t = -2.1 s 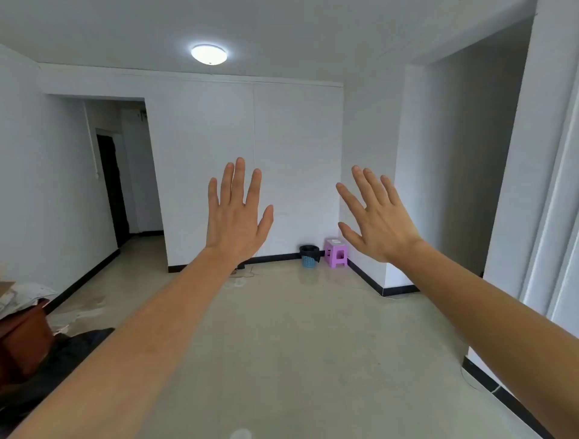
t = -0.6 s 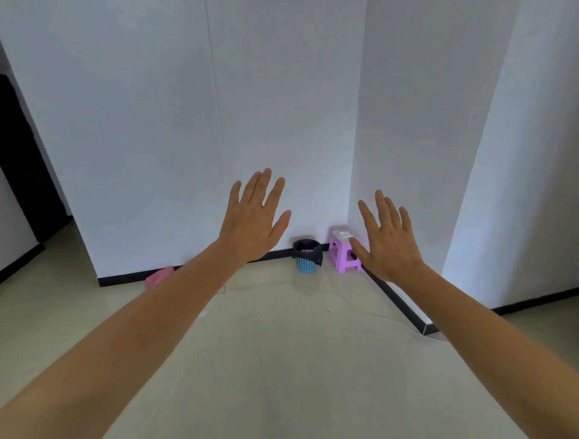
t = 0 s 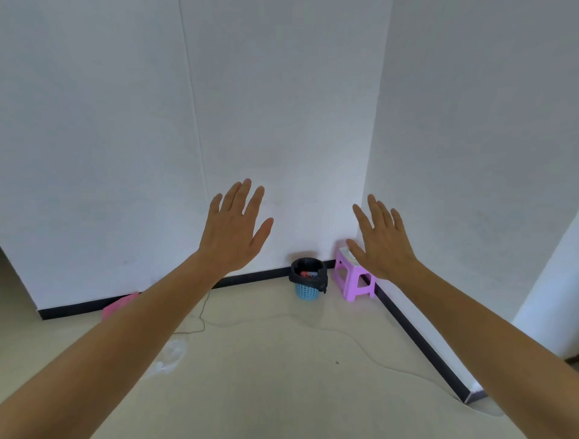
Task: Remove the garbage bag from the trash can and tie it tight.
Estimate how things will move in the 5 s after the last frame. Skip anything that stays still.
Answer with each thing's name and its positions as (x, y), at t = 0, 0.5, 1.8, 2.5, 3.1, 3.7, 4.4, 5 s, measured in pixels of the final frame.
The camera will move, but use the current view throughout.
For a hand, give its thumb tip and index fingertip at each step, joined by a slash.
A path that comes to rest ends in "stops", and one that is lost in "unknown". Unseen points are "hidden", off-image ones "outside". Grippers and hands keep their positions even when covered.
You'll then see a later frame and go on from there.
filled black garbage bag: (308, 273) (308, 273) (308, 273) (309, 275) (308, 269) (309, 265) (310, 257) (311, 263)
left hand: (268, 219)/(257, 193) (300, 172)/(295, 159) (301, 212)/(299, 211) (290, 273)/(295, 277) (292, 257)/(292, 258) (313, 250)/(314, 247) (304, 244)/(299, 241) (306, 254)/(294, 249)
right hand: (350, 243)/(360, 209) (339, 190)/(346, 173) (322, 221)/(327, 218) (328, 278)/(326, 281) (322, 265)/(322, 268) (321, 267)/(325, 271) (326, 252)/(333, 253) (314, 261)/(322, 256)

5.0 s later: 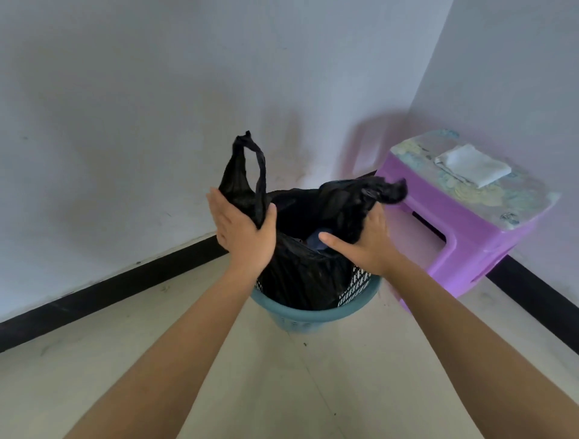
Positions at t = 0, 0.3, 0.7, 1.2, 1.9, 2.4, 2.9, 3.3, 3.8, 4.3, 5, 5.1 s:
filled black garbage bag: (308, 246) (299, 261) (305, 265) (305, 265) (303, 281) (309, 280) (301, 274) (301, 278) (298, 286) (305, 277) (312, 288) (313, 290)
left hand: (274, 204)/(212, 187) (251, 196)/(259, 207) (283, 194)/(282, 200) (283, 202)/(268, 205) (297, 229)/(313, 244) (292, 220)/(307, 232) (278, 237)/(277, 223) (276, 234)/(273, 226) (268, 229)/(266, 224) (250, 220)/(274, 219) (222, 223)/(233, 232) (241, 216)/(254, 226)
right hand: (321, 233)/(343, 199) (313, 212)/(323, 198) (323, 216)/(341, 237) (335, 241)/(340, 255) (307, 262)/(324, 259) (321, 200)/(328, 223) (317, 250)/(313, 218) (304, 239)/(301, 241) (301, 276)/(295, 268) (340, 216)/(321, 219) (398, 228)/(385, 241) (380, 218)/(367, 227)

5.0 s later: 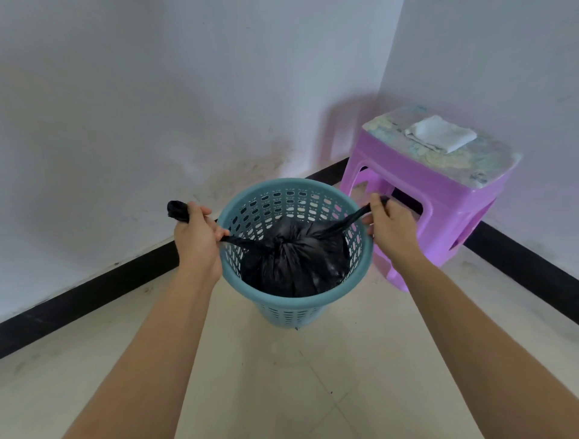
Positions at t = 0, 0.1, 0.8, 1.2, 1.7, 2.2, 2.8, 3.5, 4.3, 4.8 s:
filled black garbage bag: (295, 258) (295, 259) (294, 261) (287, 263) (282, 265) (280, 263) (284, 264) (289, 262) (288, 253) (285, 272)
left hand: (198, 204)/(211, 213) (217, 195)/(231, 204) (271, 255)/(262, 230) (262, 221)/(267, 215) (244, 223)/(252, 219) (259, 213)/(264, 219) (267, 216)/(265, 227) (260, 205)/(274, 220) (259, 230)/(235, 227) (266, 241)/(241, 237)
right hand: (376, 195)/(365, 210) (357, 186)/(345, 197) (317, 237)/(333, 248) (290, 219)/(299, 235) (288, 229)/(295, 237) (286, 223)/(289, 216) (284, 217)/(282, 223) (318, 176)/(305, 196) (304, 164)/(312, 147) (293, 239)/(275, 237)

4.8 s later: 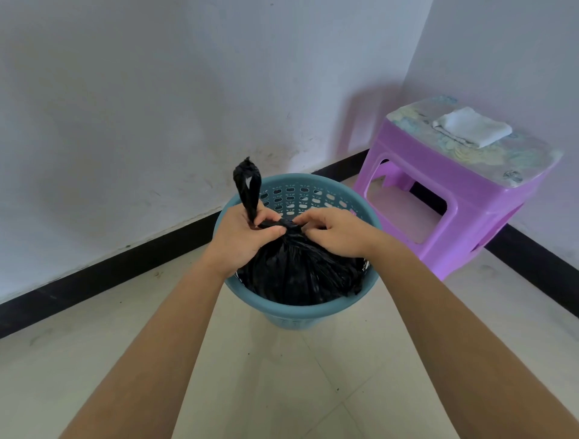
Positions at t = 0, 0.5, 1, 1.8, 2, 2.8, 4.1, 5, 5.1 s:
filled black garbage bag: (299, 264) (296, 263) (293, 267) (293, 263) (298, 260) (296, 260) (301, 244) hidden hidden
left hand: (280, 232)/(256, 226) (278, 225)/(258, 220) (279, 225)/(286, 217) (281, 219)/(281, 211) (283, 220)/(282, 213) (270, 210)/(275, 207) (286, 208)/(287, 205) unknown
right hand: (308, 232)/(289, 228) (299, 228)/(300, 225) (285, 234)/(297, 231) (293, 235)/(300, 227) (304, 215)/(296, 207) (335, 218)/(331, 214) (317, 195)/(320, 192) unknown

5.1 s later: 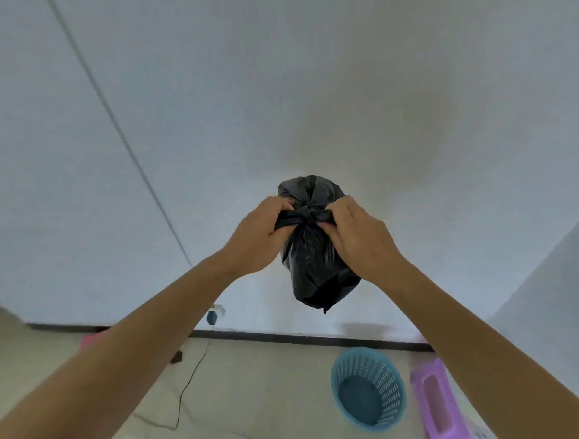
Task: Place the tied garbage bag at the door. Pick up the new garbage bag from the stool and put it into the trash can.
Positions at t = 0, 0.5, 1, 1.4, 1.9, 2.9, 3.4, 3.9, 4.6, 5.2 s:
filled black garbage bag: (317, 246) outside outside outside outside outside outside outside outside (0, 232)
left hand: (292, 220)/(294, 213) outside outside outside outside outside outside outside outside outside
right hand: (321, 222)/(331, 216) outside outside outside outside outside outside outside (5, 220)/(8, 222) outside

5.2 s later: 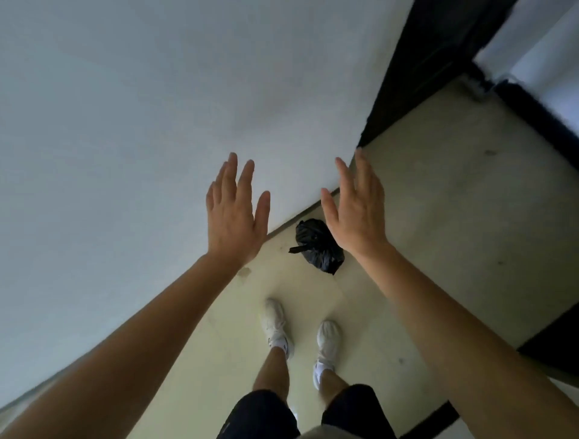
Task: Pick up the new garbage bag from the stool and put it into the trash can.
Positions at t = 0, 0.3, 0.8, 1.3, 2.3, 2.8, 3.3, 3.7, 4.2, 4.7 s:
left hand: (265, 192)/(250, 165) outside unknown
right hand: (328, 187)/(342, 161) outside unknown

